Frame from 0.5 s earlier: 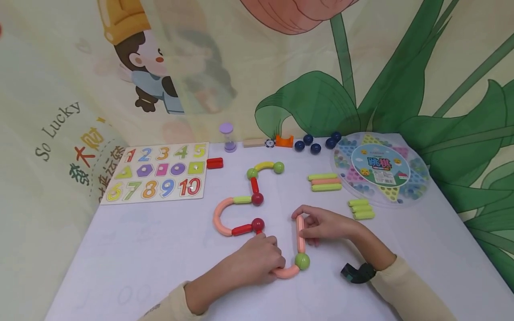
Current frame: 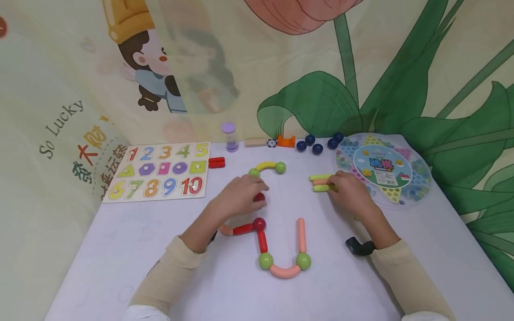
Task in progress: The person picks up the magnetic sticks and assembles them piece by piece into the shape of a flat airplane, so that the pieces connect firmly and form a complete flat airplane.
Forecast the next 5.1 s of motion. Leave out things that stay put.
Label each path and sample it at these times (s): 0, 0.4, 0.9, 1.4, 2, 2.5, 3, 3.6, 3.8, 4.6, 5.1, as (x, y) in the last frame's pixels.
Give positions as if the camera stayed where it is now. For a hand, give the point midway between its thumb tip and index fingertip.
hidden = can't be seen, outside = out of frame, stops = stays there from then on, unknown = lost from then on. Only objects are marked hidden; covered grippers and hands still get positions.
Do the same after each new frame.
long lime green magnetic stick: (324, 188) (309, 199) (288, 183) (285, 183) (284, 184) (284, 184) (285, 183) (285, 180) stops
dark blue magnetic ball: (317, 149) (317, 149) (317, 149) (317, 149) (317, 149) (316, 149) (301, 187) (288, 198) stops
dark blue magnetic ball: (301, 146) (301, 146) (301, 146) (301, 146) (301, 146) (301, 146) (301, 146) (301, 146) (301, 146) (308, 171) (301, 214)
left hand: (266, 200) (269, 173) (269, 173) (268, 173) (268, 173) (285, 188) (285, 186) (282, 184) (283, 192) (302, 268) (301, 269)
right hand: (326, 188) (304, 195) (286, 176) (283, 176) (289, 173) (312, 149) (298, 185) (292, 195) (309, 167) (298, 175) (291, 218)

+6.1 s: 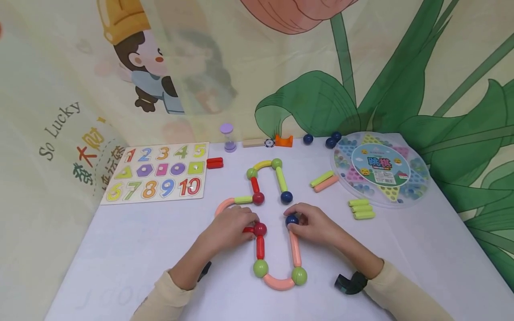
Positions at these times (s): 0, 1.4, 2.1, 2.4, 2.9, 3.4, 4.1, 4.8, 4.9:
dark blue magnetic ball: (287, 197) (285, 193) (286, 190) (286, 190) (285, 190) stops
short red magnetic stick: (215, 166) (218, 165) (273, 191) (273, 191) (269, 192) stops
short red magnetic stick: (215, 160) (215, 160) (215, 160) (215, 160) (215, 160) (215, 160) (228, 162) (276, 224) (275, 225)
left hand: (255, 232) (214, 169) (272, 196) (269, 195) (259, 198) (253, 184) (227, 167) (273, 228) (271, 229)
right hand: (285, 222) (281, 193) (281, 191) (280, 191) (279, 192) (282, 188) (286, 221) stops

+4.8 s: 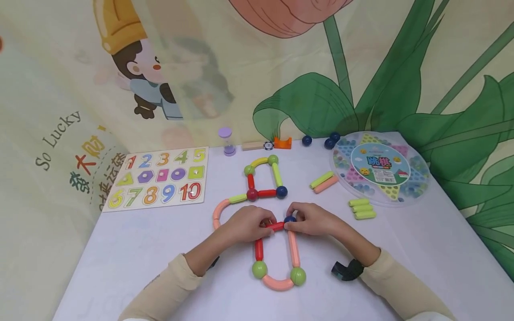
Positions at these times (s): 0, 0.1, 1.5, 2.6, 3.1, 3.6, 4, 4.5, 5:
magnetic stick and ball airplane frame: (259, 230) (259, 230) (252, 223) (250, 222) stops
dark blue magnetic ball: (290, 221) (290, 221) (279, 215) stops
short red magnetic stick: (275, 226) (275, 227) (269, 224) (267, 221) (264, 219) (265, 219) (264, 218) stops
long lime green magnetic stick: (322, 179) (322, 179) (320, 181) (293, 188) stops
long pink magnetic stick: (325, 185) (325, 185) (325, 185) (325, 185) (326, 193) (299, 210) (292, 210) (296, 206) (296, 206)
left hand: (273, 230) (272, 232) (258, 228) (262, 223) (257, 225) (258, 224) (257, 223) (260, 218) (288, 193)
right hand: (284, 224) (284, 224) (318, 180) (286, 190) (321, 196) (294, 212) (286, 214) (293, 189) (300, 148)

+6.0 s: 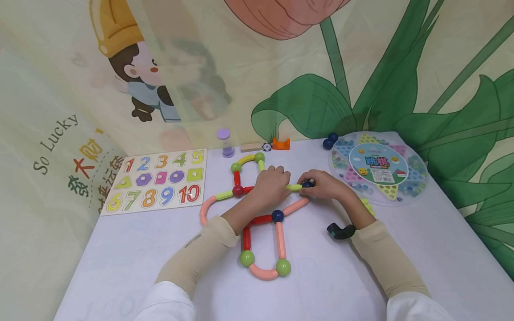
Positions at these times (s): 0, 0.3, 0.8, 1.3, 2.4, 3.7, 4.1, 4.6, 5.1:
pair of short lime green magnetic sticks: (365, 203) (365, 203) (365, 203) (365, 203) (314, 185) (317, 188) stops
dark blue magnetic ball: (328, 144) (328, 144) (328, 144) (328, 144) (328, 144) (328, 144) (328, 144) (321, 154) (328, 175)
left hand: (288, 191) (291, 211) (289, 203) (275, 201) (233, 208) stops
right hand: (298, 189) (300, 188) (301, 189) (345, 189) (312, 187) (317, 193) (326, 160) (318, 156) (322, 182)

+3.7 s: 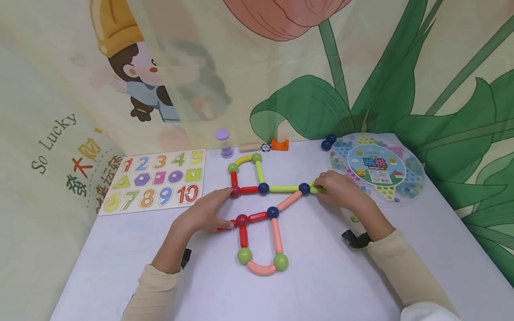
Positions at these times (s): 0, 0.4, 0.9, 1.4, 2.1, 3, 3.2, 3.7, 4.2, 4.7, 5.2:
dark blue magnetic ball: (326, 145) (326, 145) (319, 155) (326, 176) stops
dark blue magnetic ball: (332, 139) (332, 139) (332, 139) (332, 139) (326, 142) (338, 193) (334, 195) (333, 199) stops
short lime green magnetic stick: (355, 218) (355, 218) (355, 218) (355, 218) (355, 218) (355, 218) (355, 218) (358, 218) (332, 183) (329, 187) (328, 187)
right hand: (316, 193) (325, 161) (317, 157) (320, 183) (323, 143) (330, 197) (325, 196) (353, 221) (333, 176) stops

